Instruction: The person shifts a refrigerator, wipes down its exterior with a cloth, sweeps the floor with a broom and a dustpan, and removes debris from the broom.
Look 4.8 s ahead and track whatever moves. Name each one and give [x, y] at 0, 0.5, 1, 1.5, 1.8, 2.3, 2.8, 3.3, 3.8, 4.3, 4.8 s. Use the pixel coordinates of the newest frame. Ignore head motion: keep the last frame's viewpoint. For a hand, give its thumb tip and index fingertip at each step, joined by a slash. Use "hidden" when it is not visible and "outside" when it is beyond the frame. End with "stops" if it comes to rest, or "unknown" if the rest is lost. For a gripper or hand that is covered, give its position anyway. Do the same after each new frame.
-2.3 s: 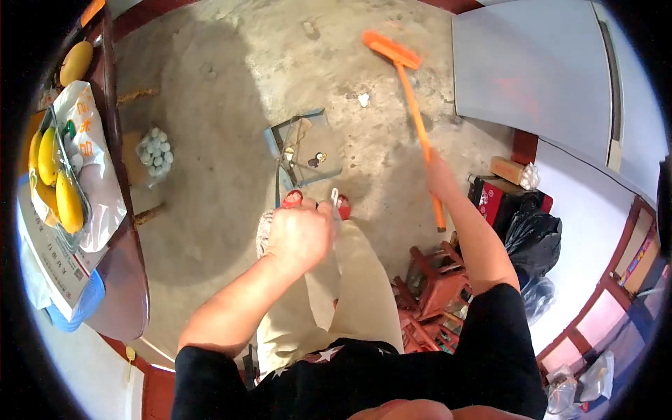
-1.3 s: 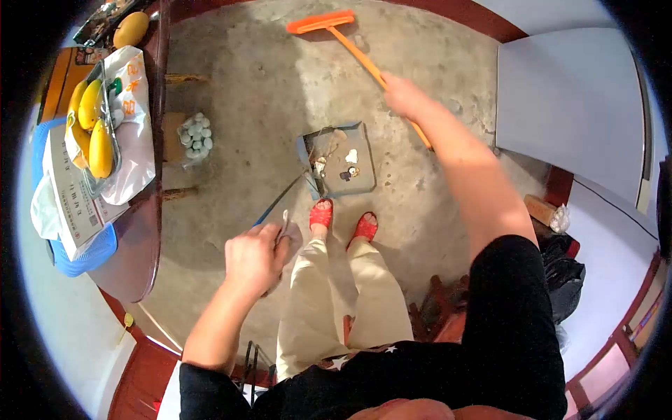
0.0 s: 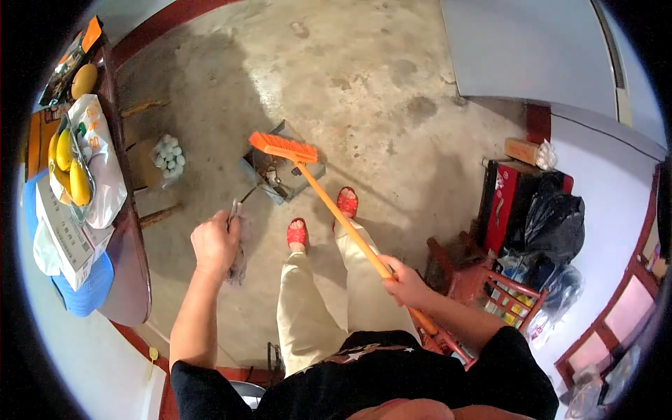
orange broom: [330, 204] [410, 152] [400, 191] [353, 223] [327, 245] [440, 263] [342, 271] [442, 147] [331, 249] [438, 257] [432, 207]
gray long-handled dustpan: [280, 171] [276, 186] [272, 189] [282, 198] [274, 210] [307, 207] [308, 210] [289, 199] [290, 200] [306, 204] [299, 184]
grayish-pink cleaning cloth: [237, 257] [234, 269] [231, 263] [236, 266] [228, 271] [225, 279] [231, 273] [221, 287] [218, 284] [226, 284] [218, 265]
left hand: [233, 220]/[228, 222] [236, 236]/[231, 220] [234, 236]/[224, 224] [248, 240]/[237, 235] [244, 235]/[232, 235] [242, 252]/[228, 254] [242, 252]/[229, 258] [229, 260]/[216, 266] [224, 256]/[212, 258] [226, 259]/[218, 254] [221, 245]/[208, 246]
right hand: [387, 279]/[382, 255] [413, 212]/[415, 193] [426, 271]/[429, 246] [354, 279]/[360, 259] [356, 326]/[356, 305] [422, 290]/[423, 288] [369, 335]/[364, 317] [429, 192]/[433, 180] [369, 321]/[365, 300] [402, 295]/[410, 288] [384, 206]/[392, 208]

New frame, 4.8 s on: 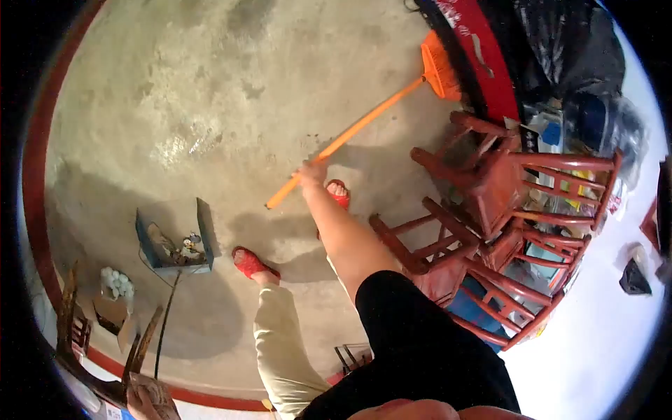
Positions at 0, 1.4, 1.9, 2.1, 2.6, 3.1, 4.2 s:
orange broom: [376, 112] [373, 144] [405, 14] outside [419, 143] [401, 75] [413, 66]
gray long-handled dustpan: [174, 240] [170, 241] [155, 254] [157, 252] [158, 251] [173, 240] [174, 234]
left hand: [142, 384]/[141, 385] [129, 380]/[129, 382] [129, 383]/[131, 389] [127, 380]/[127, 384] [130, 382]/[128, 384] [131, 386]/[129, 384] [126, 378]/[128, 385]
right hand: [305, 164]/[320, 155] [337, 250]/[341, 245] [425, 106]/[427, 112] [413, 37]/[412, 42] [451, 284]/[449, 282] [365, 109]/[369, 109] [402, 82]/[395, 83]

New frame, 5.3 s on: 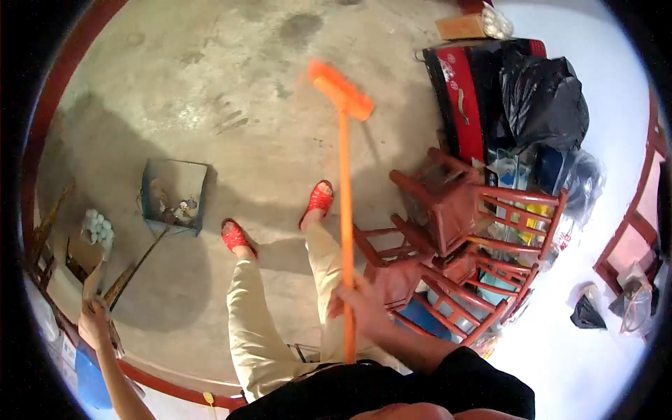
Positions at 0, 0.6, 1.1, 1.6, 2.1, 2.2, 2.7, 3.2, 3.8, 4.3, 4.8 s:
orange broom: [345, 178] [411, 74] [421, 188] [321, 241] [349, 178] [325, 165] [293, 209] [251, 171] [324, 224] [270, 319] [292, 317]
gray long-handled dustpan: [173, 198] [176, 193] [170, 204] [150, 226] [123, 251] [126, 250] [140, 258] [174, 278] [177, 302] [169, 323] [176, 339]
grayish-pink cleaning cloth: [111, 328] [126, 328] [128, 337] [122, 332] [121, 340] [123, 340] [145, 354] [172, 378] [201, 357] [194, 360] [185, 383]
left hand: [93, 300]/[89, 304] [103, 299]/[97, 301] [105, 305]/[105, 315] [107, 310]/[106, 319] [108, 316]/[107, 325] [109, 317]/[108, 325] [134, 338]/[131, 342] [163, 371]/[161, 377] [197, 354]/[192, 358] [190, 358]/[187, 360] [182, 378]/[178, 376]
right hand: [339, 287]/[339, 286] [412, 112]/[411, 109] [448, 271]/[444, 260] [323, 295]/[326, 290] [351, 234]/[356, 233] [329, 228]/[335, 221] [347, 282]/[348, 263] [338, 224]/[331, 201] [341, 286]/[341, 269] [326, 380]/[323, 363] [301, 346]/[304, 340]

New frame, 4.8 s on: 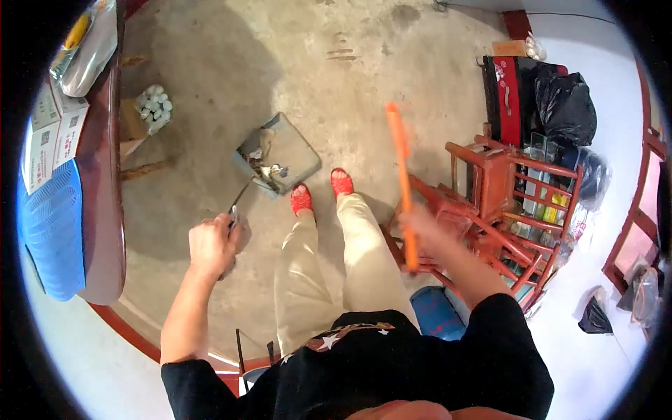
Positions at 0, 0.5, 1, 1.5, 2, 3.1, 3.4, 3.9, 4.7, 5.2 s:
orange broom: [404, 178] [334, 161] [277, 96] [240, 169] [250, 173] [271, 214] [209, 225] [263, 303] [281, 298] [223, 327]
gray long-handled dustpan: [276, 157] [240, 170] [220, 190] [207, 198] [204, 211] [219, 240] [232, 270] [258, 314] [260, 325] [263, 340]
grayish-pink cleaning cloth: [236, 239] [221, 258] [222, 283] [223, 284] [225, 285] [248, 306] [273, 337] [299, 358] [302, 360] [317, 367]
left hand: [239, 227]/[229, 226] [218, 255]/[210, 257] [210, 270]/[209, 276] [214, 274]/[213, 279] [211, 276]/[213, 282] [241, 302]/[241, 307] [261, 333]/[265, 337] [285, 356]/[290, 357] [291, 356]/[294, 359] [310, 367]/[315, 368]
right hand: [403, 218]/[404, 214] [392, 229]/[384, 209] [311, 129]/[302, 108] [318, 195]/[303, 174] [302, 186]/[287, 173] [354, 243]/[337, 222] [261, 222]/[244, 212] [293, 304]/[282, 294] [321, 309]/[305, 299] [247, 328]/[234, 322]

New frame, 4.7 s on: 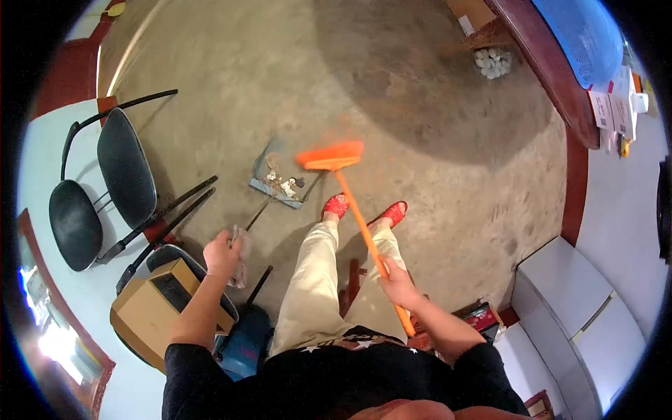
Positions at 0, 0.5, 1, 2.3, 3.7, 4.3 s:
orange broom: [358, 216] [323, 128] [208, 123] [468, 244] [207, 254] [252, 309]
gray long-handled dustpan: [284, 175] [257, 184] [249, 230] [269, 165] [248, 300] [254, 305]
grayish-pink cleaning cloth: [240, 258] [239, 285] [252, 315] [283, 262] [304, 343] [293, 336]
left hand: [239, 239]/[230, 241] [234, 274]/[228, 280] [236, 300]/[238, 306] [275, 251]/[272, 254] [294, 342]/[300, 342] [278, 333]/[284, 333]
right hand: [383, 279]/[382, 255] [358, 191]/[355, 161] [241, 142]/[240, 134] [471, 284]/[473, 283] [224, 243]/[221, 240] [265, 319]/[266, 301]

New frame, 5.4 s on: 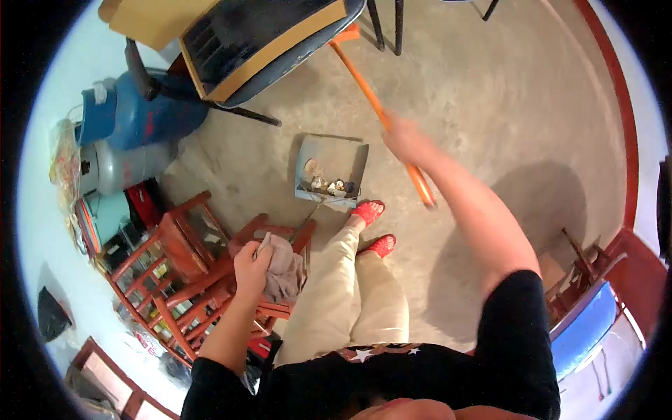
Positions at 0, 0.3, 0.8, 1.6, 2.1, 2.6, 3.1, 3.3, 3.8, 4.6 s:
orange broom: [370, 97] [358, 154] [526, 178] [541, 202] [555, 282] [467, 355] [496, 319] [498, 326] [510, 324] [536, 317]
gray long-handled dustpan: [330, 170] [330, 178] [420, 153] [542, 140] [528, 172] [550, 196] [605, 236] [602, 220] [574, 200] [589, 211]
grayish-pink cleaning cloth: [284, 270] [281, 270] [340, 251] [494, 163] [473, 177] [509, 170] [584, 213] [569, 213] [542, 207] [565, 240]
left hand: [270, 248]/[268, 253] [264, 245]/[263, 253] [338, 221]/[324, 228] [504, 140]/[487, 137] [497, 151]/[478, 142] [536, 157]/[518, 142] [600, 210]/[590, 194] [587, 208]/[578, 193] [561, 200]/[555, 190] [572, 270]/[573, 252]
right hand: [389, 135]/[387, 119] [369, 201]/[369, 187] [540, 248]/[537, 229] [554, 266]/[546, 250] [535, 335]/[531, 321] outside [439, 391]/[444, 388] [448, 396]/[452, 395] [459, 393]/[463, 392] [470, 387]/[476, 386]

